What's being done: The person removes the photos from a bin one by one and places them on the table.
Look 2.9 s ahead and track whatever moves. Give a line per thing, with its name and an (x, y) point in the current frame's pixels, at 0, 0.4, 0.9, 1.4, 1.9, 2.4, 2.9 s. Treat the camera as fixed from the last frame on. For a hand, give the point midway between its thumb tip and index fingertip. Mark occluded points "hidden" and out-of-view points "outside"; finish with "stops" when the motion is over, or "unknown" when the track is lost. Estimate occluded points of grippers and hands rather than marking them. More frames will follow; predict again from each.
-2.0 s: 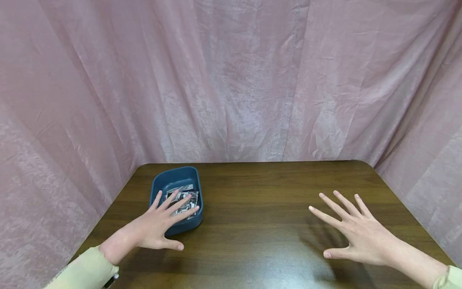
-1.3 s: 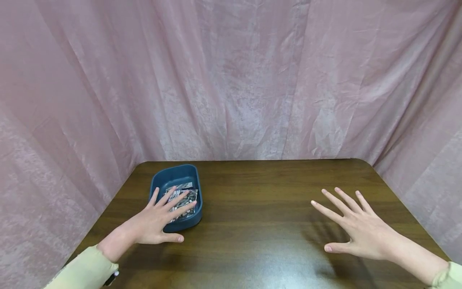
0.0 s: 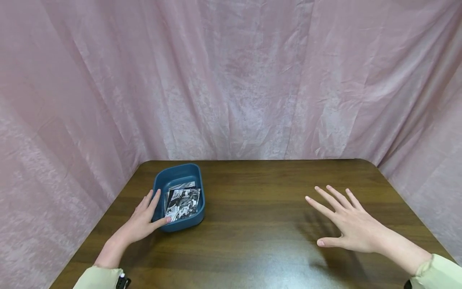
left hand: (165, 203) (159, 204) (160, 210) (157, 211) (155, 213) stops
right hand: (309, 218) (308, 217) (286, 198) (261, 189) (258, 186) (243, 175) (222, 171)

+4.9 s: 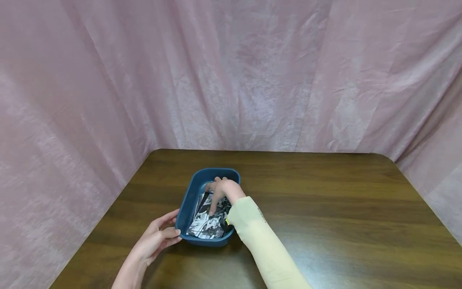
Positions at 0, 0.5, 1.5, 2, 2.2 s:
high-contrast black-and-white photo: hidden (210, 214) (209, 209) (208, 206) (212, 201)

